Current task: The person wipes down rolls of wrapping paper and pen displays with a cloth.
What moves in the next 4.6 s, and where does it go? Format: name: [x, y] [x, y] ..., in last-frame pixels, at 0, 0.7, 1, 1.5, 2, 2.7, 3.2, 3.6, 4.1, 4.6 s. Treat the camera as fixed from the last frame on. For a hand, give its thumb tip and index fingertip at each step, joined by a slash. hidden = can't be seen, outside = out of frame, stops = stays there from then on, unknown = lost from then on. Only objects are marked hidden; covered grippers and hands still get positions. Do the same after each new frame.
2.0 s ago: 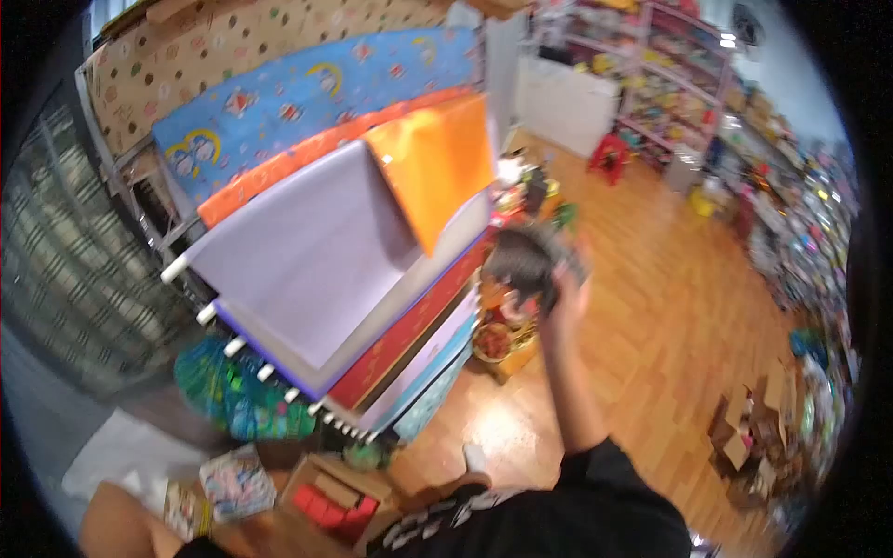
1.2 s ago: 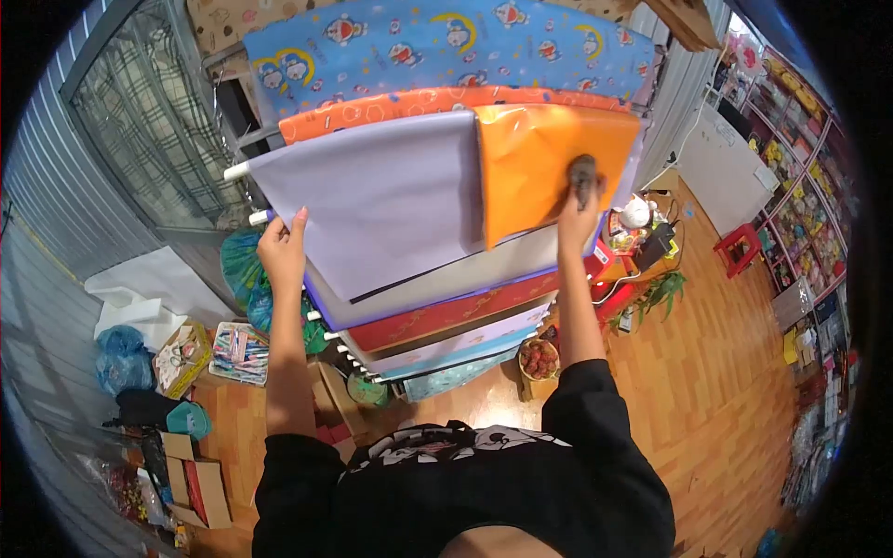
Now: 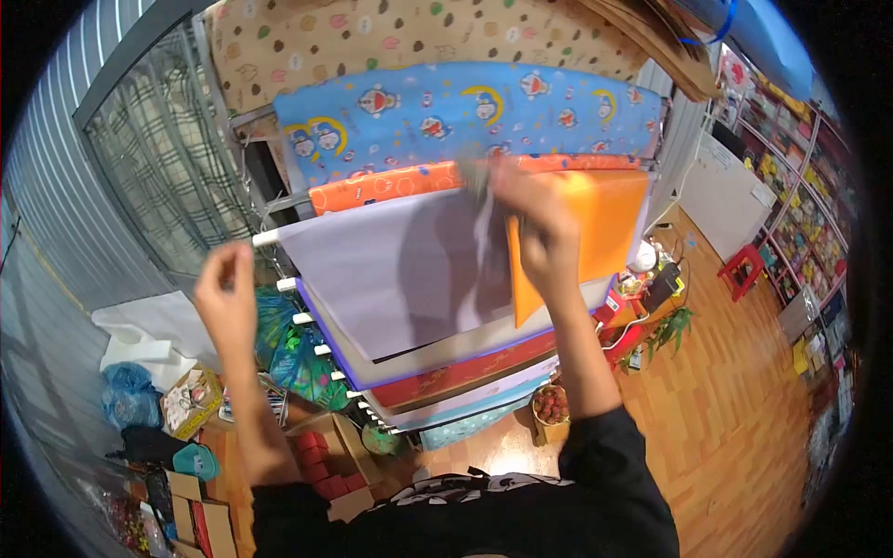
gray cleaning cloth: [477, 173] [605, 95] [423, 76] [645, 108] [405, 78] [325, 151] [405, 132] [626, 124] [670, 184] [703, 245]
left hand: [253, 247]/[252, 243] [329, 90]/[307, 84] [344, 109]/[310, 87] [349, 109]/[310, 88] [348, 110]/[314, 78] [354, 106]/[317, 74] [355, 104]/[318, 76] [351, 101]/[313, 88] [303, 105]/[278, 78] [390, 324]/[358, 315]
right hand: [498, 224]/[478, 200] [557, 91]/[572, 67] [373, 116]/[369, 89] [650, 94]/[654, 89] [407, 122]/[398, 97] [305, 151]/[331, 141] [423, 165]/[379, 156] [637, 149]/[611, 135] [615, 153]/[593, 145] [701, 251]/[714, 232]

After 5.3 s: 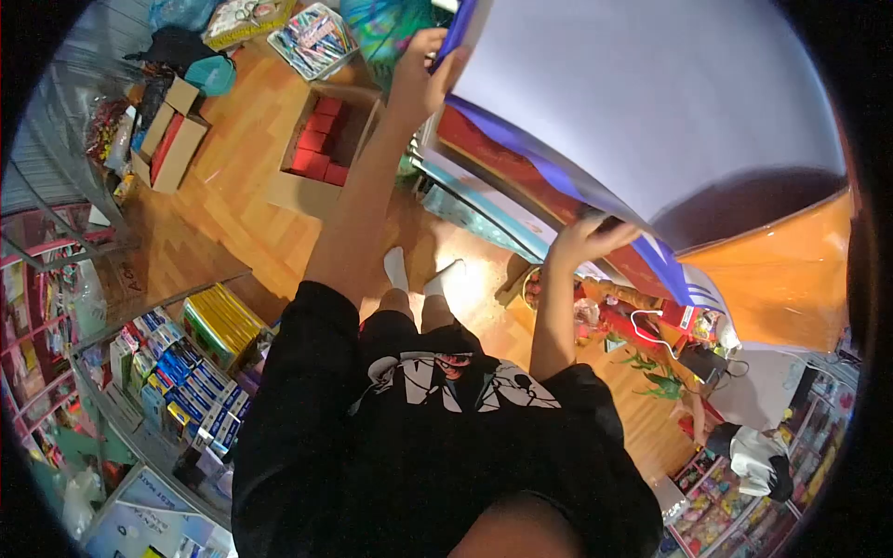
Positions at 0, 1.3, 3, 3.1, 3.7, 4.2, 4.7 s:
gray cleaning cloth: hidden [670, 312] hidden [717, 214] [540, 144] [673, 202] [570, 230]
plain lavender wrapping sheet: [649, 105] [649, 123] hidden [755, 217] [752, 209] [701, 169] [667, 141]
translucent sheet with blue border: [558, 167] [604, 193] [547, 265] stops
left hand: [458, 56]/[450, 41] [530, 123]/[516, 125] unknown
right hand: [608, 217]/[641, 216] [700, 322]/[698, 303] unknown

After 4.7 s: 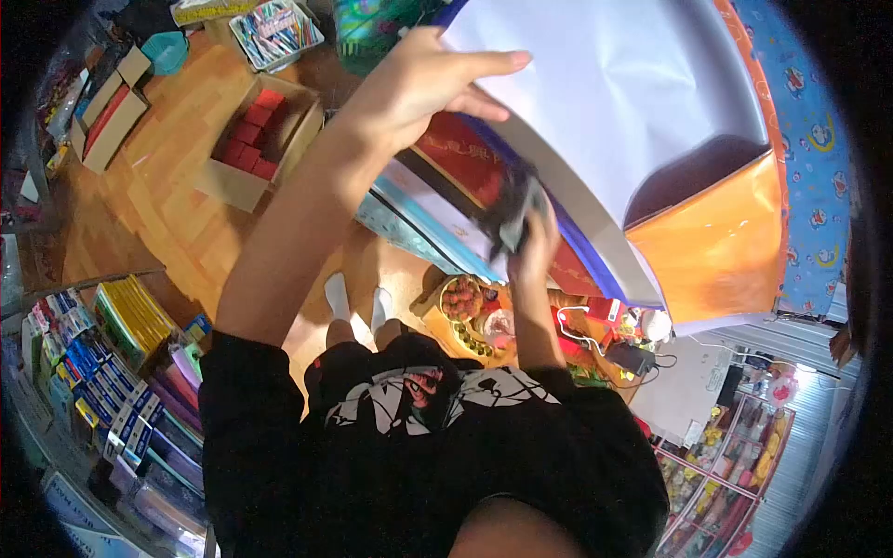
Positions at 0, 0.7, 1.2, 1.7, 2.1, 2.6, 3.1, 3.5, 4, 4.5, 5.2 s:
gray cleaning cloth: [513, 209] [532, 153] [637, 303] [456, 101] [488, 64] [548, 173] [600, 240] [547, 277] [441, 110] [447, 153] [460, 159]
plain lavender wrapping sheet: [628, 98] [649, 112] stops
translucent sheet with blue border: [572, 195] [598, 230] [551, 201] [548, 157] stops
left hand: [529, 62]/[520, 43] [624, 101]/[656, 56] [608, 93]/[641, 53] [434, 73]/[385, 36] [456, 112]/[449, 71] [474, 100]/[447, 49] [472, 101]/[446, 53] [455, 100]/[441, 65] [436, 87]/[412, 60] [418, 112]/[384, 92] [418, 110]/[388, 120]
right hand: [527, 206]/[531, 185] [594, 120]/[584, 99] [652, 259]/[648, 241] [452, 147]/[435, 122] [475, 88]/[458, 62] [551, 199]/[531, 169] [600, 263]/[586, 232] [539, 305]/[533, 284] [422, 146]/[406, 126] [455, 182]/[440, 162] [475, 175]/[441, 146]

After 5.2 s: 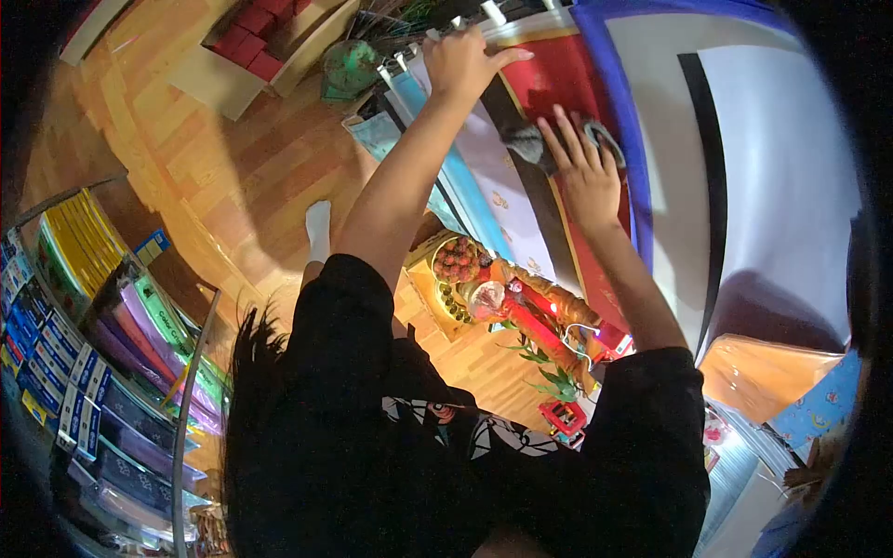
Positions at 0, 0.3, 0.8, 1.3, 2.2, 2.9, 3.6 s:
gray cleaning cloth: [561, 144] [571, 208] [583, 264] [593, 306] [511, 169] [499, 165] [474, 101]
red wrapping sheet with gold lettering: [579, 153] [579, 153] [579, 153] [579, 153] [579, 153] [586, 201] [575, 204]
left hand: [530, 58]/[478, 52] [528, 61]/[477, 49] [522, 53]/[459, 55] [458, 77]/[429, 76] [493, 96]/[492, 62] [561, 109]/[589, 88] [549, 93]/[557, 89]
right hand: [567, 168]/[548, 119] [577, 224]/[567, 190] [591, 278]/[582, 248] [598, 310]/[597, 284] [517, 183]/[522, 172] [497, 169]/[501, 156] [469, 92]/[483, 72]

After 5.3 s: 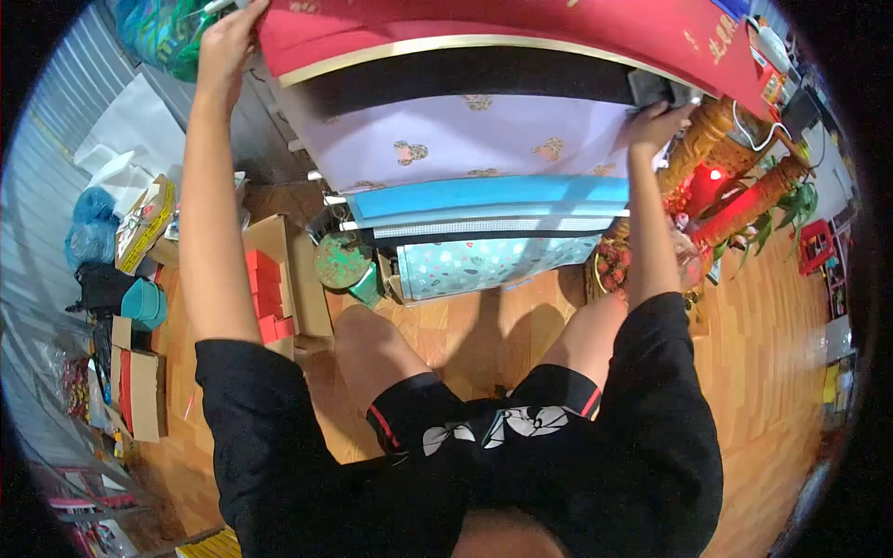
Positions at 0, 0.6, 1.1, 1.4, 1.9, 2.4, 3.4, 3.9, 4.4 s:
gray cleaning cloth: [659, 92] [594, 124] [442, 126] [358, 148] [369, 164] [414, 220] [648, 343] hidden hidden
red wrapping sheet with gold lettering: [509, 25] [531, 32] [540, 0] stops
left hand: [252, 8]/[259, 6] [301, 37]/[272, 35] [306, 34]/[278, 33] [301, 37]/[263, 35] [319, 56]/[260, 36] [308, 37]/[269, 25] unknown
right hand: [662, 97]/[694, 102] [567, 124]/[624, 129] [418, 125]/[475, 97] [373, 154]/[360, 126] [378, 169]/[349, 156] [428, 242]/[399, 238] [683, 320]/[668, 303] unknown

